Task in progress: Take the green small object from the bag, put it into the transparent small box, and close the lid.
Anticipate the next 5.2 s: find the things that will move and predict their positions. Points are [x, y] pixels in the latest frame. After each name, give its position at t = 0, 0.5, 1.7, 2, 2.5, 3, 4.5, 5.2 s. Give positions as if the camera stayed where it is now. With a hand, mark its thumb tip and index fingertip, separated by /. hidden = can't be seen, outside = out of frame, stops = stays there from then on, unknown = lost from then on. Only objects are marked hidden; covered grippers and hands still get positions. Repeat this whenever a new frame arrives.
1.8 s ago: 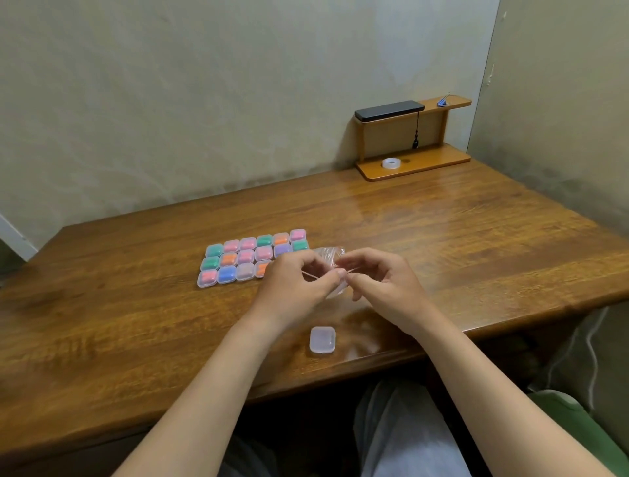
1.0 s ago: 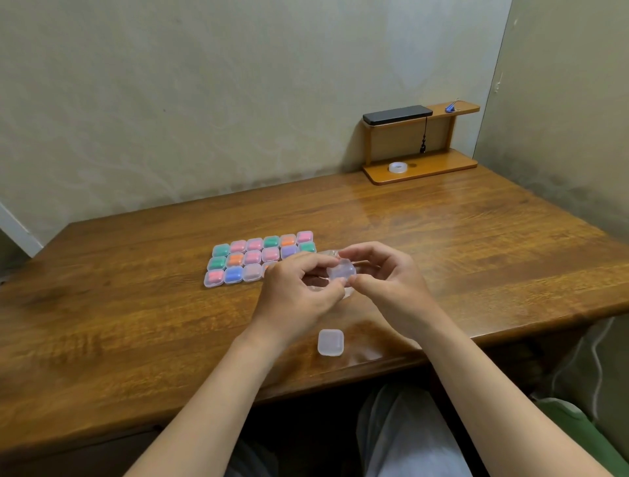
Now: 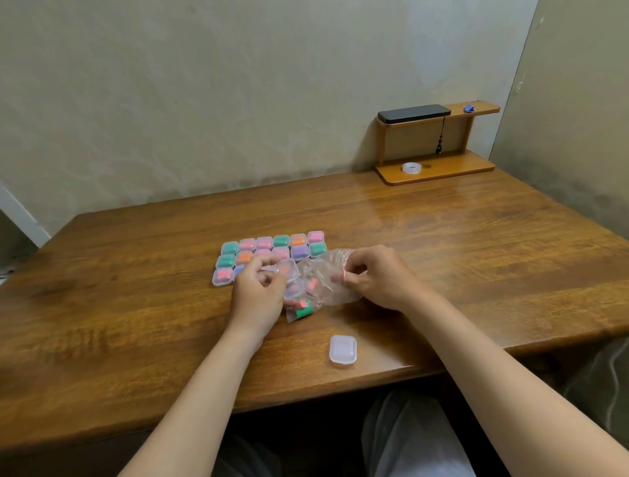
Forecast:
clear plastic zip bag: [325, 280] [320, 278] [324, 280] [332, 279] [331, 279] [315, 299] [326, 289] [319, 290]
pink foam earplug: [313, 285] [313, 285] [328, 273] [347, 267] [359, 250] [302, 279] [297, 291] [295, 293]
left hand: [281, 271]/[283, 257] [286, 268]/[292, 258] [289, 270]/[292, 262] [289, 269]/[295, 265] [285, 262]/[284, 259] [286, 263]/[287, 243] [299, 289]/[285, 259] [298, 290]/[286, 262]
right hand: [336, 275]/[348, 286] [323, 276]/[329, 286] [332, 270]/[332, 278] [357, 275]/[353, 278] [361, 252]/[360, 249] [308, 277]/[300, 274] [323, 286]/[322, 293] [321, 289]/[335, 303]

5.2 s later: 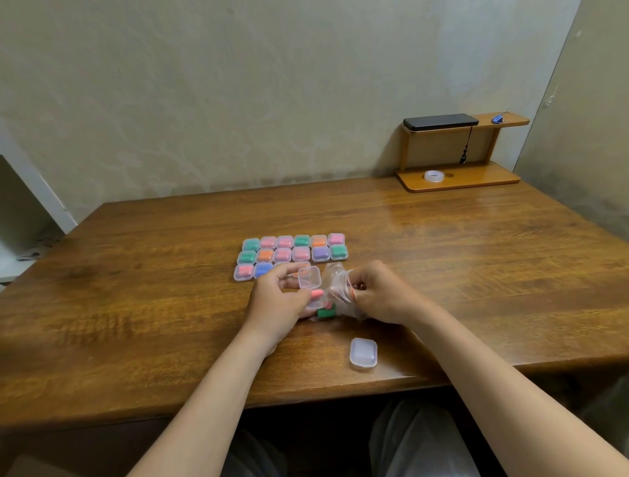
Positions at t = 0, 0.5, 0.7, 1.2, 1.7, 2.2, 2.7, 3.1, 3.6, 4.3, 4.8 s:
clear plastic zip bag: [341, 292] [340, 294] [338, 295] [337, 296] [335, 298] [332, 298] [336, 294] [339, 289] [351, 281] [343, 296] [343, 296]
pink foam earplug: hidden hidden hidden hidden hidden hidden hidden [346, 293] [374, 278] [323, 294] [323, 290]
left hand: [320, 291]/[308, 262] [317, 290]/[308, 262] [313, 291]/[309, 262] [315, 292]/[308, 264] [312, 291]/[308, 265] [315, 289]/[308, 264] [316, 291]/[311, 268] [313, 293]/[311, 272] [320, 294]/[312, 276] [320, 282]/[322, 265] [318, 276]/[323, 263]
right hand: [342, 291]/[355, 306] [338, 300]/[347, 307] [339, 301]/[354, 308] [344, 299]/[353, 307] [344, 305]/[357, 312] [340, 303]/[353, 309] [333, 298]/[336, 300] [353, 288]/[354, 292] [382, 280]/[373, 274] [324, 290]/[318, 282] [337, 283]/[324, 267]

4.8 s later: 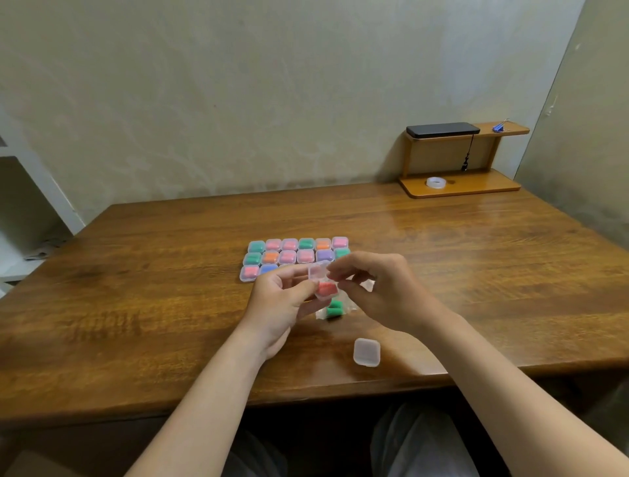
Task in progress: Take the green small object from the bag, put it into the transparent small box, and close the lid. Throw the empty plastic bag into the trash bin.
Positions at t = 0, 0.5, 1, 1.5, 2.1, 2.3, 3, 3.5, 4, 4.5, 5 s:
small transparent plastic box: [323, 281] [328, 283] [325, 283] [323, 284] [314, 283] [311, 280] [331, 271] [326, 272] [328, 270] stops
small transparent plastic box: [367, 352] [367, 352] [367, 352] [367, 352] [367, 352] [367, 352] [367, 352] [367, 352] [367, 352] [367, 351] [363, 302]
clear plastic zip bag: [349, 300] [349, 300] [349, 300] [349, 300] [349, 300] [349, 300] [410, 269] [410, 268] [389, 275] [404, 274] [404, 274]
pink foam earplug: [326, 286] [328, 281] [325, 281] [323, 282] [314, 282] [311, 280] [331, 269] [326, 270] hidden hidden hidden
pink foam earplug: [328, 290] [329, 285] [327, 284] [325, 286] [316, 286] [313, 283] [332, 273] [327, 274] hidden hidden hidden
left hand: [323, 277]/[328, 265] [323, 283]/[335, 270] [327, 288]/[332, 271] [321, 288]/[326, 275] [316, 285]/[318, 277] [315, 280]/[311, 275] [332, 274]/[332, 261] [324, 277]/[327, 264] [359, 285]/[364, 275] [348, 294]/[357, 288] [354, 300]/[360, 284]
right hand: [342, 284]/[329, 268] [337, 286]/[328, 268] [332, 282]/[327, 273] [331, 284]/[325, 275] [323, 289]/[318, 262] [338, 292]/[332, 274] [368, 296]/[366, 291] [368, 297]/[363, 293] [390, 279]/[371, 273] [360, 358]/[361, 335] [366, 307]/[372, 297]

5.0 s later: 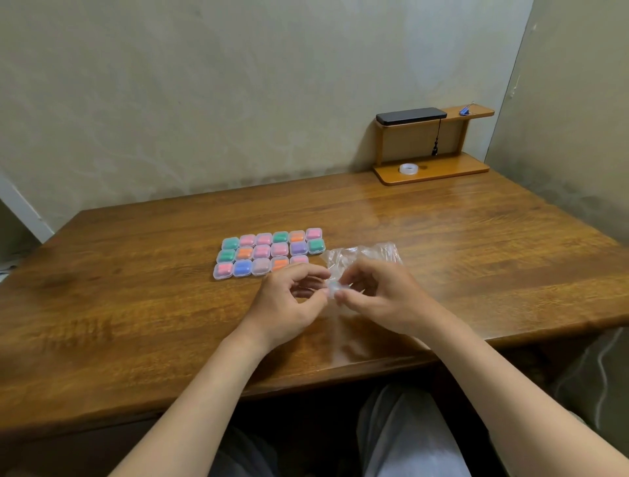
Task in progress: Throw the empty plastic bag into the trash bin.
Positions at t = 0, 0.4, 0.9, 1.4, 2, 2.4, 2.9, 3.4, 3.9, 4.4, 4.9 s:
small transparent plastic box: [334, 290] [354, 283] [340, 266] [335, 272] [332, 270] [323, 271] stops
clear plastic zip bag: [364, 258] [364, 258] [375, 268] [370, 270] [364, 270] [358, 264] [355, 274] [348, 274] [353, 271] [361, 263] [342, 263]
green foam earplug: [348, 276] [348, 276] [348, 276] [348, 276] [348, 276] [348, 276] [348, 276] [334, 270] [349, 267] [390, 238] [344, 250]
left hand: [324, 288]/[329, 273] [351, 292]/[350, 280] [322, 254]/[332, 245] [324, 264]/[332, 249] [322, 260]/[329, 247] [315, 259]/[325, 247] [313, 266]/[322, 253] [316, 268]/[326, 255] [313, 267]/[324, 255] [312, 266]/[320, 253] [314, 266]/[320, 248]
right hand: [336, 294]/[341, 284] [359, 289]/[353, 266] [406, 260]/[403, 250] [376, 256]/[393, 279] [367, 273]/[357, 271] [354, 254]/[358, 266] [356, 289]/[354, 288] [357, 278]/[355, 288] [361, 269]/[364, 274] [398, 247]/[394, 244] [354, 257]/[355, 256]

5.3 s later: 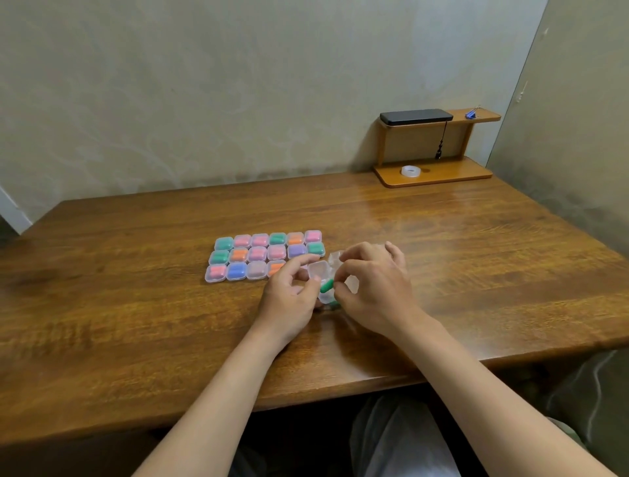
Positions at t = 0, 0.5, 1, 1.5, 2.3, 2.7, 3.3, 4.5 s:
clear plastic zip bag: [342, 270] [342, 270] [357, 279] [354, 288] [345, 288] [352, 286] [365, 282] [390, 257]
green foam earplug: [334, 304] [334, 304] [334, 304] [334, 304] [341, 304] [352, 293] [398, 265] [320, 295]
left hand: [316, 273]/[321, 252] [322, 284]/[318, 254] [322, 289]/[320, 254] [321, 289]/[322, 256] [324, 290]/[324, 257] [323, 289]/[324, 258] [318, 284]/[319, 258] [311, 273]/[311, 251]
right hand: [337, 283]/[337, 285] [374, 264]/[363, 263] [361, 273]/[375, 294] [347, 291]/[369, 307] [336, 303]/[348, 305] [362, 293]/[364, 298] [405, 269]/[403, 270] [330, 290]/[323, 289]

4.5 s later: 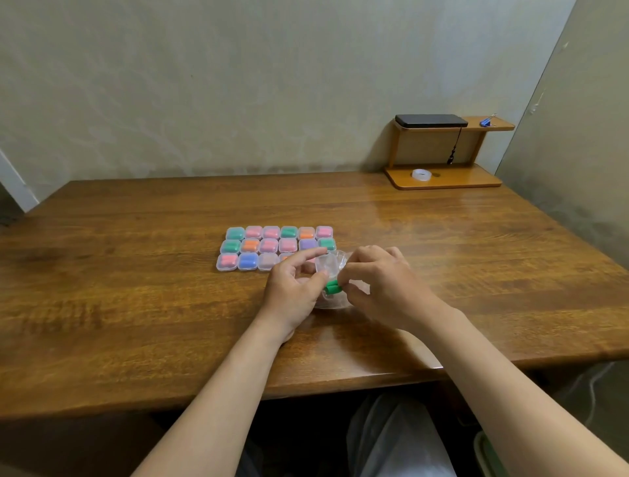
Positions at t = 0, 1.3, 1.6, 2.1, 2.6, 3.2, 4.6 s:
small transparent plastic box: [331, 278] [337, 271] [343, 275] [342, 264] [329, 259] [326, 259] hidden
clear plastic zip bag: [351, 282] [351, 282] [351, 282] [351, 282] [351, 282] [395, 259] [583, 441]
green foam earplug: [331, 283] [337, 269] [344, 274] [343, 262] [329, 257] [326, 257] hidden
green foam earplug: [334, 289] [340, 273] [346, 277] [343, 266] [329, 261] [326, 261] hidden
left hand: [324, 267]/[325, 245] [336, 276]/[339, 263] [337, 280]/[343, 266] [309, 260]/[311, 244] [303, 264]/[308, 252] [392, 285]/[387, 244] [588, 425]/[616, 432]
right hand: [343, 285]/[336, 284] [352, 286]/[348, 263] [343, 280]/[340, 266] [353, 267]/[347, 259] [349, 265]/[336, 258] [428, 249]/[409, 238] outside/[625, 449]

